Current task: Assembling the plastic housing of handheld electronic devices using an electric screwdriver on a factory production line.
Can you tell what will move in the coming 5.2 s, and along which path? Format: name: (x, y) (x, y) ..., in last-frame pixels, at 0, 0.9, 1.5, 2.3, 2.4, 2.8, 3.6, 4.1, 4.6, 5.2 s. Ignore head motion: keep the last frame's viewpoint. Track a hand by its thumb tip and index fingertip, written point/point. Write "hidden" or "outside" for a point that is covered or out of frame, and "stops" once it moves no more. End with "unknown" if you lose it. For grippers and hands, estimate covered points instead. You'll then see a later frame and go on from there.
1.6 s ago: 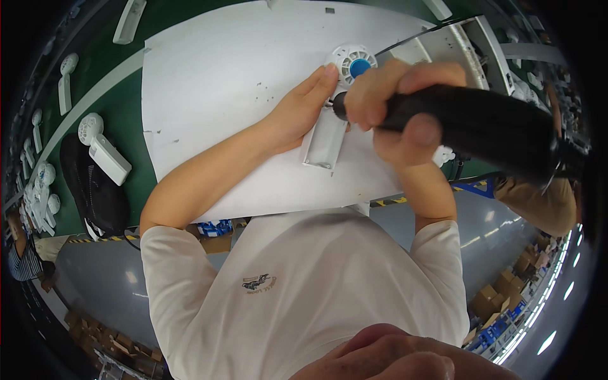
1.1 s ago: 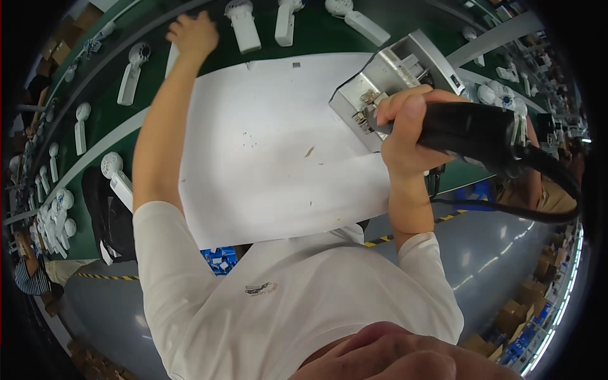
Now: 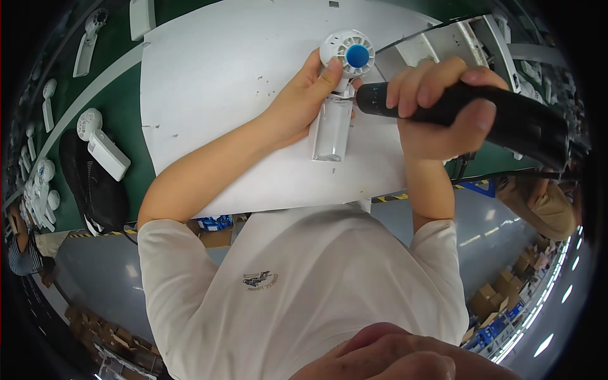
black electric screwdriver: (470, 112) (513, 135) (462, 102) (465, 71) (473, 80) (472, 87) (456, 82) (433, 67) (483, 144) (510, 141)
white handheld fan: (339, 96) (344, 94) (337, 96) (62, 76) stops
white handheld fan: hidden hidden hidden outside outside outside (533, 273) (449, 167) (318, 90) (336, 97)
left hand: (336, 60)/(350, 58) (338, 59)/(355, 59) (333, 58)/(351, 59) outside outside outside (269, 2)/outside (307, 41)/(316, 37) (295, 28)/(336, 45) unknown
right hand: (495, 113)/(481, 77) (542, 137)/(523, 92) (474, 101)/(444, 64) (445, 54)/(441, 54) (458, 68)/(455, 69) (454, 80)/(445, 92) (425, 79)/(427, 82) (397, 73)/(405, 50) (490, 147)/(479, 105) (541, 153)/(525, 108)

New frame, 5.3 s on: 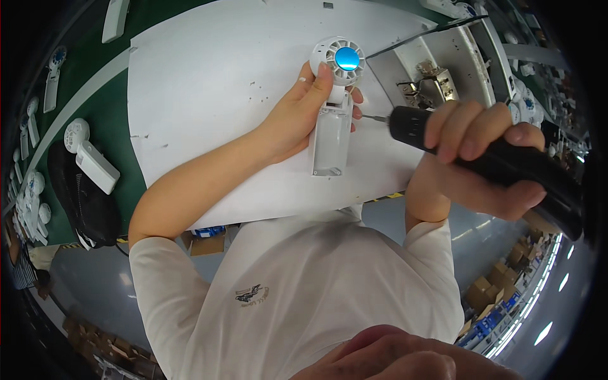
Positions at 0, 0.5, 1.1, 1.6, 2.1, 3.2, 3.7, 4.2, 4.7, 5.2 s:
black electric screwdriver: (489, 157) (453, 127) (526, 138) (465, 134) (463, 141) (528, 202) (478, 145) (467, 125) (520, 151) (465, 128)
white handheld fan: (334, 105) (331, 108) (334, 108) (334, 109) (328, 111) (75, 75) stops
white handheld fan: hidden hidden hidden hidden hidden outside (353, 119) (340, 115) (361, 119) (339, 121)
left hand: (327, 65)/(344, 70) (325, 66)/(343, 70) (327, 67)/(345, 72) (327, 67)/(344, 73) (332, 74)/(338, 68) outside (338, 72)/(355, 82) (337, 75)/(356, 85) (338, 67)/(362, 82) (336, 69)/(363, 89)
right hand: (537, 193)/(519, 138) (483, 154)/(449, 95) (552, 142)/(530, 87) (487, 144)/(457, 97) (472, 151)/(434, 102) (539, 215)/(535, 164) (501, 157)/(485, 112) (472, 123)/(441, 83) (538, 137)/(528, 110) (478, 129)/(447, 86)

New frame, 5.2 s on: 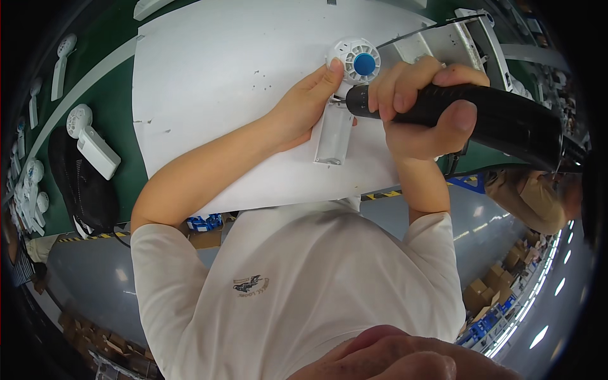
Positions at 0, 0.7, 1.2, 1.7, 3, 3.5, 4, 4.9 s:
black electric screwdriver: (461, 112) (498, 152) (488, 139) (485, 141) (454, 83) (532, 155) (473, 139) (523, 123)
white handheld fan: hidden hidden hidden hidden outside (364, 103) (337, 100) (345, 100)
left hand: (338, 60)/(363, 82) outside unknown
right hand: (474, 113)/(443, 74) (522, 181)/(511, 129) (483, 149)/(468, 105) (484, 156)/(469, 111) (413, 91)/(435, 78) (542, 132)/(543, 110) (501, 164)/(482, 109) (537, 108)/(520, 73)

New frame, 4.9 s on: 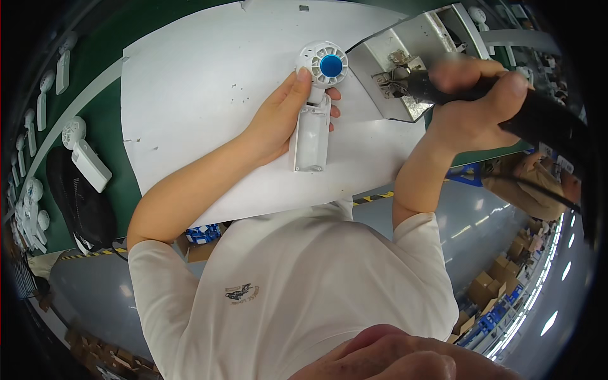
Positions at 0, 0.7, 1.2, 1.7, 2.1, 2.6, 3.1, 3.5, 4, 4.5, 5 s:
black electric screwdriver: (503, 106) (420, 88) (455, 97) (452, 99) (449, 101) (421, 78) (424, 65) (533, 146) (458, 118) (436, 103) (505, 117)
white handheld fan: (316, 104) (312, 108) (285, 97) outside outside outside stops
white handheld fan: (85, 154) (85, 154) (85, 154) (85, 154) (85, 154) (77, 164) (94, 111) (315, 100) (319, 101) stops
left hand: (305, 68)/(331, 79) (307, 70)/(332, 82) (286, 45)/(282, 48) outside outside (88, 137)/(57, 134) (91, 109)/(88, 88) (318, 79)/(318, 72) (315, 68)/(333, 73) (316, 71)/(334, 75) (315, 76)/(334, 79)
right hand: (516, 87)/(495, 54) (447, 92)/(393, 53) (491, 110)/(458, 72) unknown

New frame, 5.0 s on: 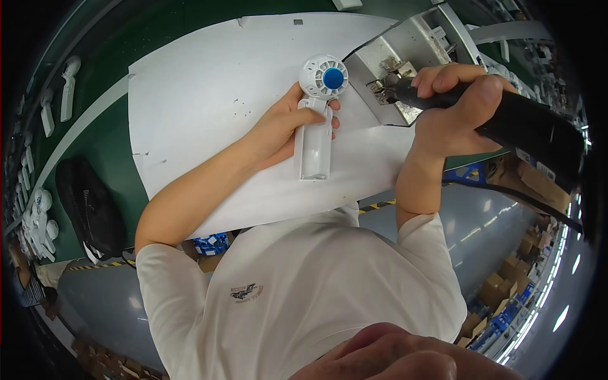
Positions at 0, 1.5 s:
white handheld fan: (318, 116) (118, 20)
left hand: (313, 88)/(332, 89) (126, 18)/(115, 12)
right hand: (498, 92)/(475, 63) (482, 83)/(472, 70)

